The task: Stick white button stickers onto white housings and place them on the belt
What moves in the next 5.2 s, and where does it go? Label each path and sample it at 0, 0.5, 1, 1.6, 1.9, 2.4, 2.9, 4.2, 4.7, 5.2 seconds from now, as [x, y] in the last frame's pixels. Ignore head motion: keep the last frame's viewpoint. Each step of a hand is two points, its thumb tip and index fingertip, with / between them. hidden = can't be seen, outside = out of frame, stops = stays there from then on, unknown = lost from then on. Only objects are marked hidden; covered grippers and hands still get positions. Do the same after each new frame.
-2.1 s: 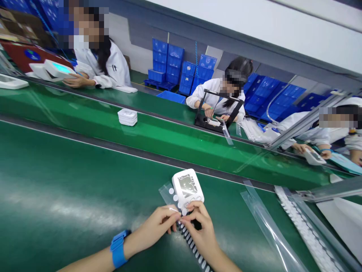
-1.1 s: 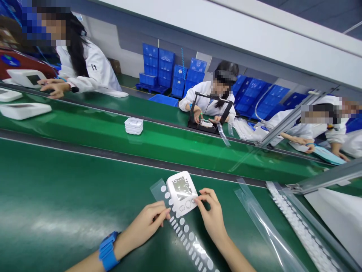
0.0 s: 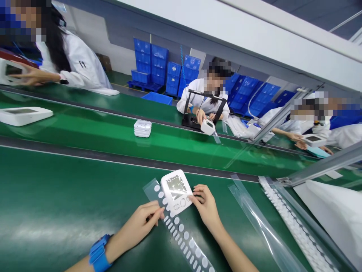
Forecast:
clear strip of white button stickers: [178, 229] [179, 233] [166, 214] [162, 206] [169, 212] [176, 216] [176, 218] [172, 202] [199, 205] [169, 226]
white housing with display: [177, 192] [175, 191] [183, 148] [200, 131] [200, 131] [200, 131] [200, 131] hidden hidden hidden
white housing with display: [25, 115] [25, 115] [25, 115] [25, 115] [25, 115] [25, 115] [25, 115] [101, 127] [167, 199] [168, 191]
left hand: [163, 209]/[160, 225] [166, 210]/[169, 219] [161, 202]/[163, 213] [155, 191]/[160, 199] [163, 197]/[168, 198] [168, 205]/[166, 185] [169, 207]/[169, 188] [113, 131]/[97, 126] [154, 210]/[163, 174] [162, 211]/[164, 232]
right hand: [191, 194]/[194, 193] [188, 198]/[184, 188] [196, 143]/[191, 144] [183, 162]/[182, 157] [169, 215]/[166, 211] [172, 208]/[170, 207] [173, 205]/[171, 207] [174, 199]/[170, 204] [194, 189]/[192, 190] [170, 223]/[166, 230]

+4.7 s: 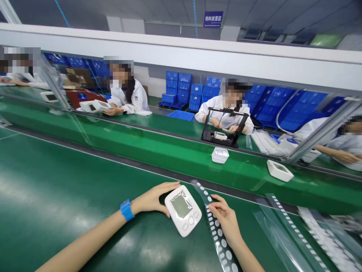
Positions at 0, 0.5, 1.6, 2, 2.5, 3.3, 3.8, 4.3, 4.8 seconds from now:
clear strip of white button stickers: [215, 225] [183, 239] [174, 237] [174, 237] [173, 235] [178, 238] [180, 236] [181, 237] [183, 239]
left hand: [171, 219]/[181, 185] [177, 222]/[179, 245] [169, 213]/[165, 232] [168, 213]/[163, 233] [170, 212]/[166, 234] [172, 212]/[172, 232] [173, 215]/[173, 237] [170, 212]/[171, 234] [169, 213]/[174, 231]
right hand: [210, 206]/[209, 207] [184, 236]/[180, 243] [189, 220]/[187, 224] [190, 220]/[187, 223] [189, 218]/[189, 214] [178, 231]/[175, 233] [178, 230]/[177, 234] [187, 221]/[186, 226] [198, 208]/[198, 212]

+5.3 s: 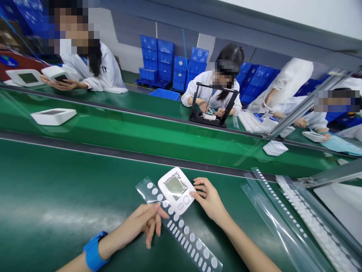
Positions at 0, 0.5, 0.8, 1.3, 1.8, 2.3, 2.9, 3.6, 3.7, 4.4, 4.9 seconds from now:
clear strip of white button stickers: [178, 225] [178, 225] [177, 226] [162, 211] [170, 214] [198, 219] [206, 224] [207, 221] [205, 220] [205, 217] [203, 212]
white housing with display: [177, 190] [177, 191] [169, 191] [195, 123] [246, 134] [246, 134] [246, 134] [246, 134] [246, 134] [246, 134] hidden
left hand: [160, 203]/[167, 219] [161, 204]/[167, 216] [159, 203]/[167, 212] [158, 202]/[165, 215] [161, 215]/[167, 204] [188, 202]/[188, 195] [195, 212]/[196, 194] [193, 219]/[197, 197] [191, 214]/[195, 196] [189, 215]/[192, 197] [154, 141]/[135, 130]
right hand: [192, 192]/[195, 188] [190, 191]/[187, 185] [185, 187]/[181, 178] [196, 126]/[199, 124] [191, 169]/[189, 158] [198, 211]/[195, 208] [200, 211]/[198, 210] [201, 208]/[199, 207] [200, 207]/[198, 206] [199, 207]/[196, 207] [200, 204]/[197, 205]

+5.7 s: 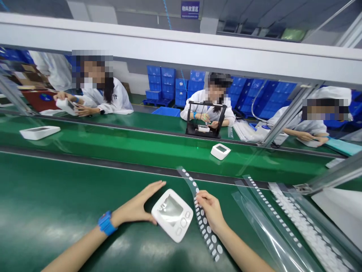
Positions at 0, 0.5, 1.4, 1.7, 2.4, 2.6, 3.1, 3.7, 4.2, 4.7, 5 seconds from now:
clear strip of white button stickers: [203, 213] [172, 236] [161, 241] [161, 241] [163, 243] [165, 246] [170, 230] [171, 228] [169, 227] [168, 236] [168, 236]
white housing with display: [173, 215] [176, 203] stops
left hand: [158, 224]/[165, 185] [165, 228]/[168, 250] [160, 224]/[157, 244] [160, 224]/[157, 244] [161, 223]/[160, 244] [163, 220]/[164, 243] [162, 220]/[171, 233] [161, 223]/[174, 228] [160, 214]/[168, 224] stops
right hand: [198, 197]/[197, 200] [175, 238]/[173, 244] [178, 217]/[178, 222] [178, 217]/[178, 222] [182, 215]/[184, 212] [180, 217]/[182, 215] [174, 234]/[167, 235] [177, 233]/[171, 235] [179, 235]/[174, 236] [191, 206]/[189, 209] [191, 207]/[189, 210]

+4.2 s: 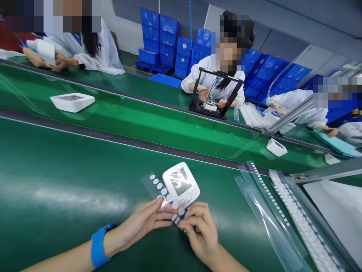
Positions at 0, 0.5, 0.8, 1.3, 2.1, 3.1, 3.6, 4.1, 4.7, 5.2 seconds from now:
clear strip of white button stickers: [174, 210] [173, 219] [174, 219] [172, 221] [176, 224] [158, 190] [162, 191] [177, 191] [216, 190] [227, 193]
white housing with display: [181, 184] [181, 184] [181, 184] [181, 185] [181, 186] [199, 114] [203, 113] [203, 113] hidden hidden
white housing with display: [72, 102] [72, 102] [72, 102] [72, 102] [72, 102] [72, 102] [72, 102] [72, 102] [156, 117] [187, 181]
left hand: [164, 197]/[174, 207] [162, 194]/[170, 208] [163, 194]/[170, 207] [163, 195]/[169, 210] [167, 198]/[173, 212] [153, 181]/[154, 186] [156, 180]/[160, 178] [174, 190]/[177, 180] [170, 132]/[154, 120] [167, 187]/[175, 149]
right hand: [186, 219]/[182, 222] [197, 189]/[194, 191] [196, 190]/[194, 192] [197, 188]/[194, 183] [198, 188]/[192, 183] [196, 113]/[200, 111] [165, 191]/[161, 193] [179, 195]/[175, 196] [217, 193]/[214, 194] [224, 190]/[221, 189]

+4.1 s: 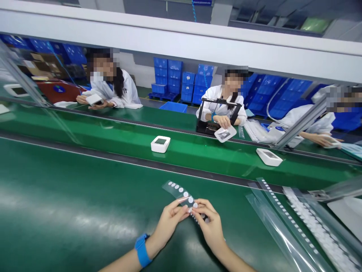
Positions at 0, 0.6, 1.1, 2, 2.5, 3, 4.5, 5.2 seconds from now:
clear strip of white button stickers: [191, 208] [228, 208] [238, 211] [199, 240] [188, 235] [191, 240] [191, 240] [194, 223]
white housing with display: [161, 144] [171, 145] [197, 196] [205, 204] stops
left hand: [189, 207]/[190, 198] [182, 155]/[168, 145] [183, 204]/[188, 169] [199, 240]/[197, 262] [189, 217]/[185, 231] [190, 227]/[186, 239] [189, 225]/[189, 240] [193, 218]/[199, 232]
right hand: [193, 211]/[190, 212] [228, 211]/[226, 212] [235, 208]/[233, 207] [201, 245]/[199, 250] [214, 217]/[213, 223] [208, 220]/[206, 225] [206, 219]/[207, 218] [199, 235]/[194, 235]

